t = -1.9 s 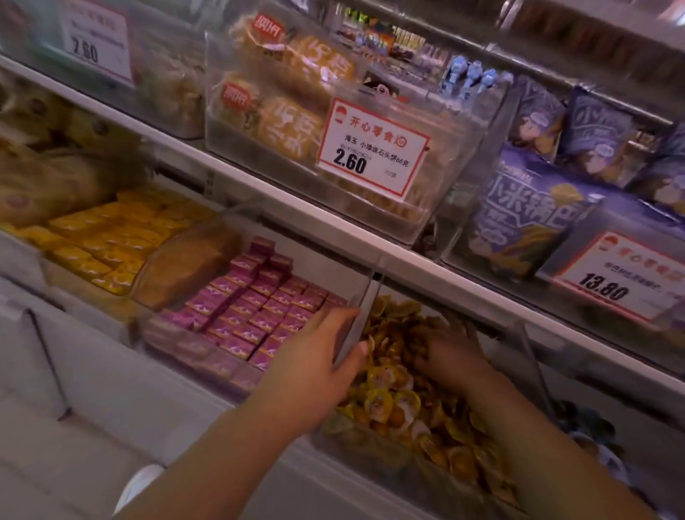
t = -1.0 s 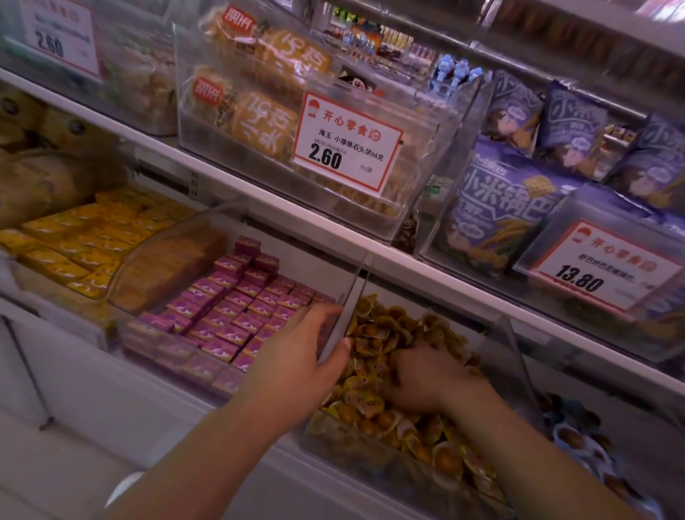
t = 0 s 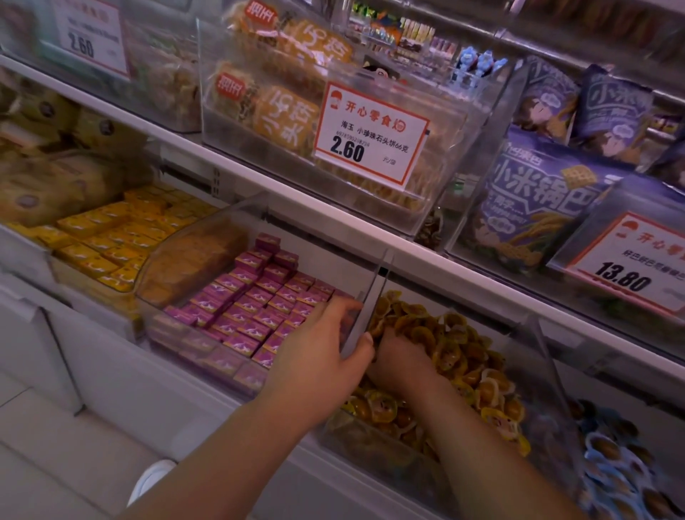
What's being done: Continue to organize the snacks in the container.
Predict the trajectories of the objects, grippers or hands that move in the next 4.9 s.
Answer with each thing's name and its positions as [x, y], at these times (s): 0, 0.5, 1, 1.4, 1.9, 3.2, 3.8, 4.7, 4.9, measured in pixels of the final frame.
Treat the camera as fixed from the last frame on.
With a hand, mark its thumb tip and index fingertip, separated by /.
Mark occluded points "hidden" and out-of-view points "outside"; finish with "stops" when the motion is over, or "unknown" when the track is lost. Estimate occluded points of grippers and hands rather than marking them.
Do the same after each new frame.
pile of yellow snack cups: [433, 375] [431, 376] [435, 388] [435, 388] [435, 388] [437, 391] [435, 385] [442, 373] [422, 386]
small bunch of blue snack cups: hidden hidden [412, 353] [487, 396] hidden hidden hidden hidden hidden
left hand: [372, 333]/[365, 305] [373, 335]/[365, 303] [390, 339]/[393, 306] [489, 401]/[496, 360] [446, 393]/[450, 381] [429, 338]/[409, 357] [455, 349]/[440, 321] [410, 393]/[421, 387] [387, 344]/[396, 340]
right hand: [358, 353]/[380, 339] [363, 360]/[369, 364] [418, 342]/[412, 336] [488, 361]/[472, 356] [649, 405]/[634, 405] [479, 350]/[461, 362] [476, 314]/[444, 320] [416, 399]/[405, 383] [437, 387]/[431, 372]

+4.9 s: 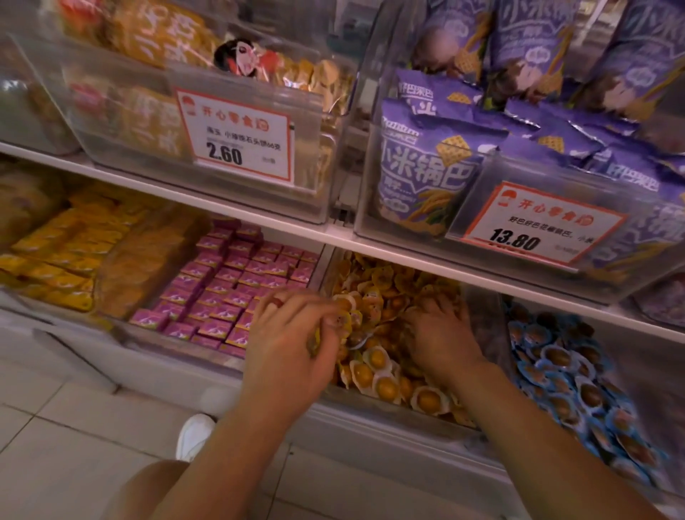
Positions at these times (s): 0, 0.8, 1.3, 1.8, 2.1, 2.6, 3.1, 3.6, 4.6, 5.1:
pile of yellow snack cups: [387, 332] [389, 319] [391, 323] [393, 326] [393, 326] [393, 326] [393, 326] [393, 326] [391, 330] [397, 326]
small bunch of blue snack cups: hidden [317, 327] [317, 327] [317, 327] [318, 318] [391, 343] [378, 323] [368, 321] [325, 297] [341, 296]
left hand: [328, 319]/[339, 311] [322, 285]/[329, 263] [323, 282]/[331, 262] [324, 280]/[331, 260] [323, 280]/[331, 262] [395, 285]/[423, 295] [357, 296]/[370, 289] [382, 295]/[391, 299] [356, 265]/[362, 279] [371, 291]/[388, 286]
right hand: [401, 331]/[397, 316] [321, 341]/[326, 342] [337, 322]/[332, 308] [343, 324]/[346, 324] [324, 323]/[345, 330] [387, 305]/[386, 305] [363, 327]/[362, 294] [370, 338]/[364, 311] [367, 369]/[358, 333] [382, 357]/[384, 345]

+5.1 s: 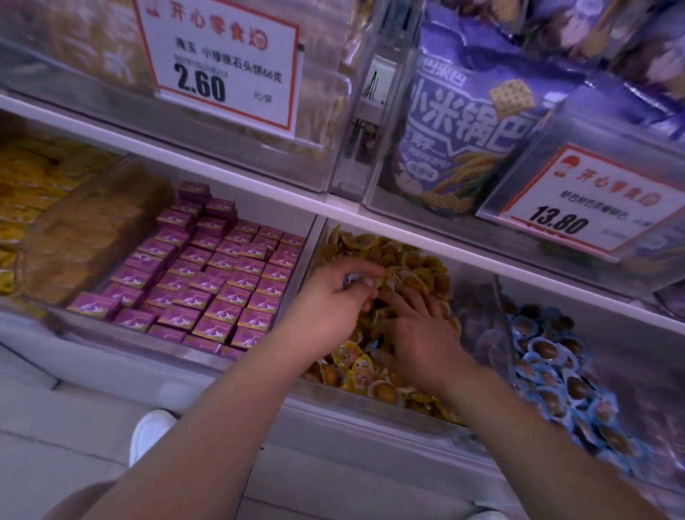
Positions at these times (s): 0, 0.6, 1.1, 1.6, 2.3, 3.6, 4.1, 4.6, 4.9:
pile of yellow snack cups: [385, 316] [380, 313] [380, 313] [380, 313] [367, 322] [385, 312] stops
small bunch of blue snack cups: [352, 281] [458, 306] [551, 328] hidden hidden hidden hidden hidden hidden
small bunch of blue snack cups: hidden hidden hidden hidden hidden [370, 318] [364, 332] [359, 345] [362, 368]
left hand: [365, 278]/[386, 272] [428, 305]/[434, 296] [412, 328]/[424, 321] [320, 273]/[320, 253] [312, 277]/[321, 240] [313, 278]/[322, 242] [344, 311]/[379, 290] [345, 301]/[376, 276] [348, 305]/[379, 283]
right hand: [371, 349]/[372, 337] [415, 311]/[387, 300] [565, 309]/[550, 307] [400, 349]/[389, 317] [386, 321]/[371, 299] [368, 318]/[367, 308] [342, 355]/[345, 307] [354, 349]/[343, 312] [347, 375]/[337, 316]

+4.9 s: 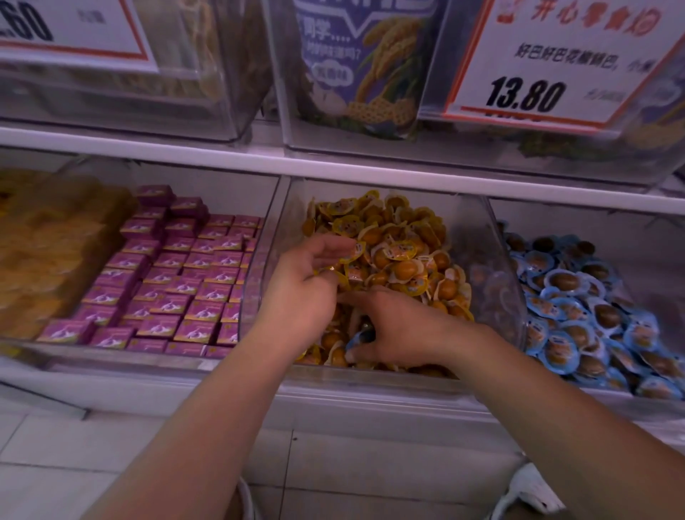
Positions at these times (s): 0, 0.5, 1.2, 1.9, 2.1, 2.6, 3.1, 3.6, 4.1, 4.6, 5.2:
small bunch of blue snack cups: [362, 341] [429, 264] hidden hidden hidden hidden hidden hidden hidden hidden hidden
blue snack cup: hidden hidden hidden hidden hidden hidden [372, 295] [384, 268] [444, 291] hidden hidden
left hand: [330, 277]/[355, 245] [376, 318]/[381, 323] [422, 345]/[422, 282] [380, 361]/[386, 315] [343, 345]/[352, 316] [392, 364]/[398, 308] [378, 313]/[376, 284] [372, 263]/[387, 262] [471, 332]/[427, 228] [360, 319]/[365, 334] [371, 334]/[376, 352]
right hand: [346, 351]/[326, 292] [441, 240]/[416, 229] [519, 271]/[502, 256] [508, 268]/[489, 261] [508, 267]/[487, 262] [508, 266]/[489, 263] [508, 267]/[488, 264] [464, 287]/[444, 247] [430, 249]/[417, 247] [579, 234]/[556, 228] [448, 301]/[433, 295]

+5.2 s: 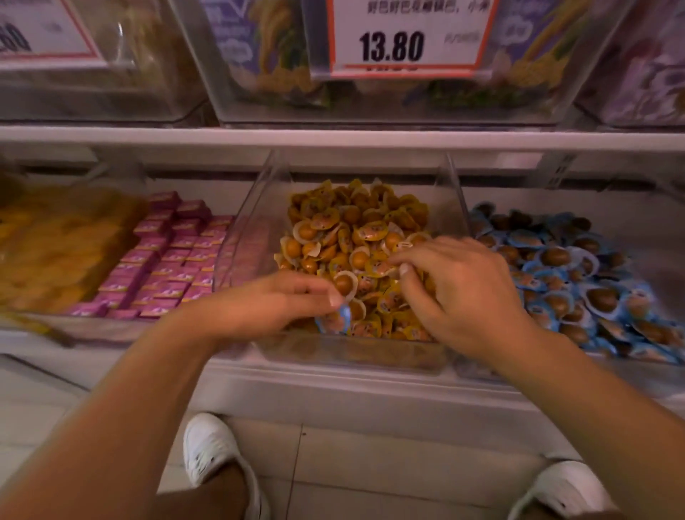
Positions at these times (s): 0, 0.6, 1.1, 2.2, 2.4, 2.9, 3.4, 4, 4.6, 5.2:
blue snack cup: [334, 318] [393, 274] [402, 283] [447, 256] [525, 248] hidden hidden hidden hidden hidden
left hand: [336, 303]/[343, 321] [346, 245]/[355, 289] [378, 323]/[397, 327] [408, 204]/[423, 205] [446, 324]/[446, 313] [379, 323]/[392, 311] [335, 332]/[334, 312] [395, 323]/[413, 281] [402, 269]/[397, 219] [382, 309]/[385, 285]
right hand: [405, 268]/[395, 265] [386, 283]/[385, 254] [394, 288]/[399, 262] [431, 269]/[448, 248] [509, 242]/[516, 214] [487, 264]/[481, 254] [491, 241]/[475, 223] [447, 256]/[434, 234] [448, 251]/[432, 236] [440, 254]/[424, 235]

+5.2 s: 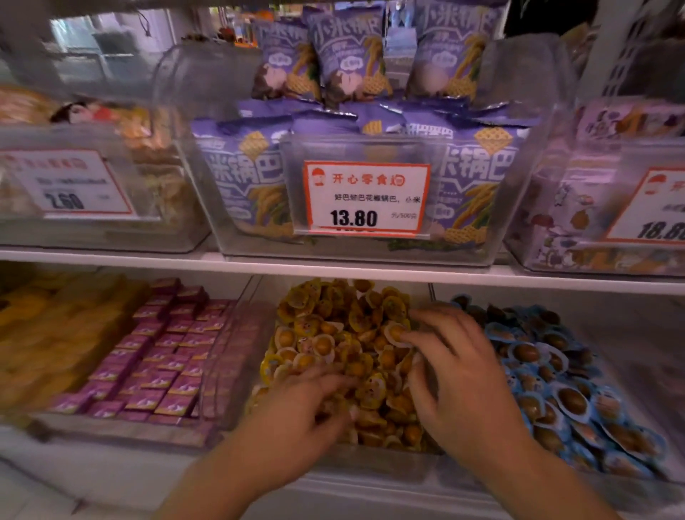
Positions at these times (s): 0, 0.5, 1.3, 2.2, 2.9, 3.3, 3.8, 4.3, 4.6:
pile of yellow snack cups: [342, 359] [337, 360] [319, 357] [303, 351] [327, 362] [304, 367] [330, 369] [328, 370] [334, 372]
blue snack cup: hidden hidden hidden hidden [373, 363] [302, 340] [240, 323] [224, 316] [220, 313]
left hand: [360, 410]/[366, 382] [244, 372]/[248, 314] [233, 375]/[232, 309] [318, 409]/[337, 377] [309, 368]/[314, 358] [304, 340]/[298, 327] [238, 322]/[242, 313] [230, 312]/[228, 305] [224, 311]/[221, 301]
right hand: [412, 358]/[398, 338] [375, 293]/[380, 306] [325, 284]/[299, 299] [342, 391]/[329, 363] [367, 375]/[366, 358] [304, 361]/[296, 330] [278, 368]/[275, 347] [319, 355]/[335, 346] [292, 352]/[276, 317]

